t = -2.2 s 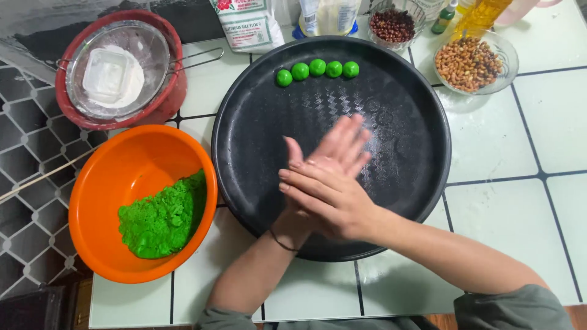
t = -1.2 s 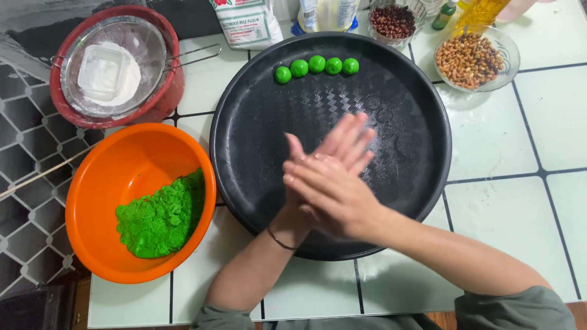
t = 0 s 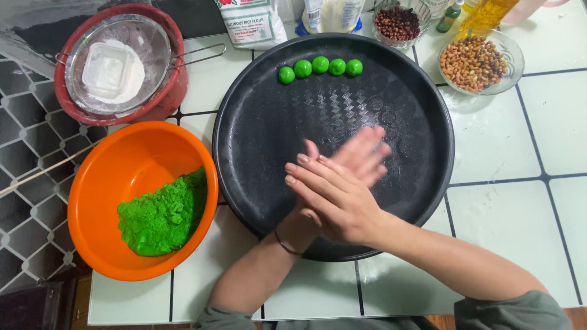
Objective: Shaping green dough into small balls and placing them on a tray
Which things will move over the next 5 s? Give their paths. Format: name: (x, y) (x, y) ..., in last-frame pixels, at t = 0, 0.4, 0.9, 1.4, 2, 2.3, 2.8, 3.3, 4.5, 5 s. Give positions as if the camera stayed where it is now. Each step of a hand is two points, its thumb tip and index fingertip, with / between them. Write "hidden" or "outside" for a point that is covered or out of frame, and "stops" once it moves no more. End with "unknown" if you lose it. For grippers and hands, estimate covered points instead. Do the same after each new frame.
left hand: (298, 136)/(360, 119) (296, 130)/(364, 112) (322, 151)/(365, 128) (296, 135)/(357, 115) (310, 136)/(378, 123) (308, 156)/(351, 126) (281, 131)/(342, 108) (281, 131)/(345, 110) (301, 137)/(355, 117) (307, 142)/(326, 118)
right hand: (301, 208)/(290, 175) (299, 209)/(290, 179) (308, 186)/(299, 150) (304, 204)/(291, 171) (309, 212)/(295, 182) (310, 204)/(298, 170) (307, 180)/(300, 146) (297, 204)/(284, 173) (296, 206)/(281, 176) (299, 178)/(289, 145)

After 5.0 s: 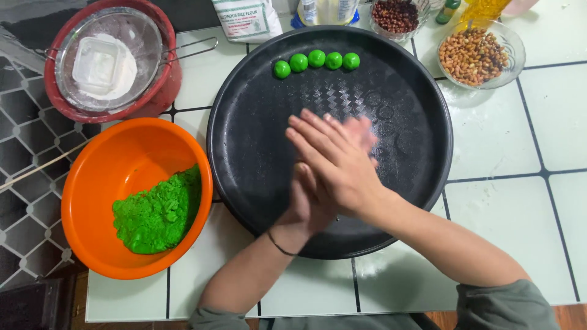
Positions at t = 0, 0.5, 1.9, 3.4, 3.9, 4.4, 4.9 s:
left hand: (303, 138)/(322, 113) (292, 132)/(354, 116) (308, 142)/(366, 124) (286, 130)/(345, 111) (312, 131)/(316, 115) (285, 138)/(331, 101) (266, 132)/(335, 103)
right hand: (294, 175)/(284, 142) (299, 206)/(284, 179) (303, 190)/(295, 161) (292, 204)/(280, 171) (303, 165)/(318, 134) (295, 195)/(280, 142) (442, 129)/(414, 60)

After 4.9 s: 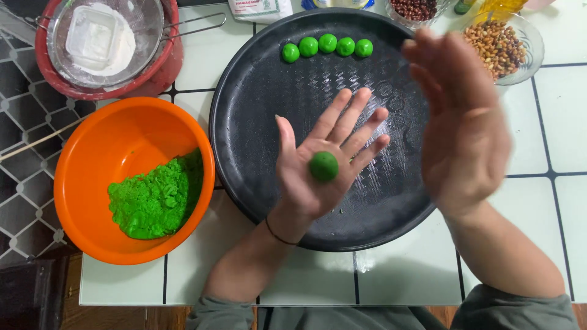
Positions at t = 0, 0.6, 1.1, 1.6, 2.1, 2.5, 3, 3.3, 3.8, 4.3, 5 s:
green dough ball: (323, 166) (327, 171) (329, 177) (330, 176) stops
left hand: (276, 118)/(350, 91) (278, 121)/(355, 92) (287, 124)/(363, 98) (294, 122)/(367, 105) (298, 122)/(371, 107) (293, 121)/(364, 105) (293, 122)/(364, 107) (290, 122)/(362, 106) (288, 122)/(359, 107) (306, 125)/(374, 119) (309, 122)/(371, 119)
right hand: (479, 123)/(449, 46) (351, 174)/(338, 155) (342, 174)/(339, 167) (342, 172)/(339, 165) (339, 174)/(337, 169) (346, 170)/(342, 163) (350, 168)/(347, 162) (350, 170)/(347, 163) (350, 170)/(348, 165) (341, 176)/(339, 168) (351, 168)/(344, 162)

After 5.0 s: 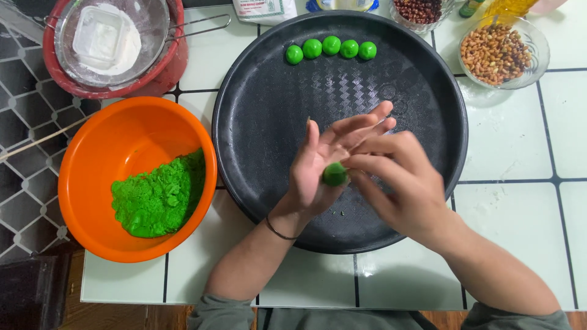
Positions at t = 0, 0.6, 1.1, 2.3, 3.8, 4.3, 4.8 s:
green dough ball: (335, 174) (330, 172) (321, 170) hidden hidden hidden hidden
left hand: (312, 123)/(374, 121) (299, 118)/(358, 111) (283, 119)/(345, 105) (304, 126)/(362, 100) (299, 129)/(358, 102) (291, 129)/(351, 103) (291, 125)/(346, 100)
right hand: (354, 170)/(347, 164) (351, 179)/(336, 161) (354, 180)/(342, 163) (305, 211)/(283, 166) (306, 212)/(290, 162) (317, 197)/(295, 165) (311, 200)/(297, 140)

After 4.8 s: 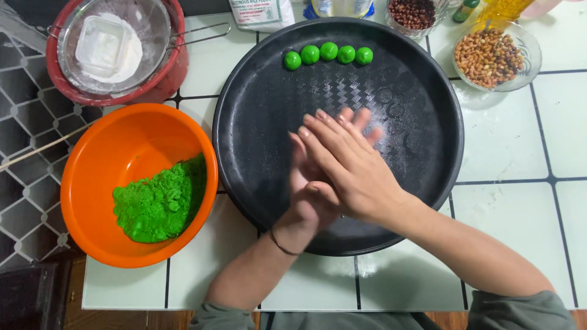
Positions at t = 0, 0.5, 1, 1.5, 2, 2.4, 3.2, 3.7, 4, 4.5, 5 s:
green dough ball: hidden (325, 176) (336, 183) (347, 183) (383, 79) (382, 58) (378, 55) (382, 55) stops
left hand: (292, 129)/(345, 105) (287, 128)/(348, 108) (307, 129)/(357, 121) (312, 135)/(358, 140) (353, 152)/(370, 156) (390, 203)/(398, 200) (392, 227)/(395, 213) (392, 220)/(400, 200) (367, 182)/(375, 180) (321, 158)/(330, 152) (291, 151)/(302, 142)
right hand: (312, 202)/(297, 144) (347, 149)/(329, 128) (335, 200)/(332, 182) (342, 198)/(343, 182) (378, 92)/(376, 78) (381, 67)/(376, 54) (376, 63)/(377, 46) (356, 92)/(353, 49) (351, 148)/(340, 135) (358, 172)/(355, 170) (336, 161)/(335, 154)

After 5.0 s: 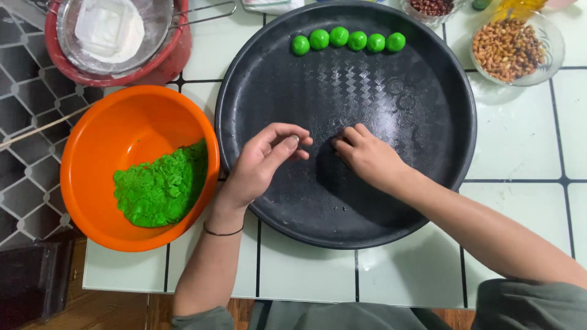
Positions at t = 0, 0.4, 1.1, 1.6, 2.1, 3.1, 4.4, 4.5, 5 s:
green dough lump: hidden hidden hidden hidden hidden (287, 127) (129, 141) (131, 144) (128, 134)
left hand: (294, 140)/(305, 131) (302, 145)/(312, 136) (156, 137)/(152, 128) (165, 154)/(167, 145) (160, 156)/(153, 135) (228, 151)/(234, 143) (131, 132)/(138, 125) (132, 134)/(135, 126) (113, 131)/(123, 119)
right hand: (340, 152)/(340, 145) (350, 110)/(347, 106) (210, 146)/(199, 144) (213, 141)/(220, 140) (193, 147)/(198, 146) (270, 119)/(269, 125) (191, 149)/(190, 140) (201, 145)/(202, 139) (201, 177)/(189, 170)

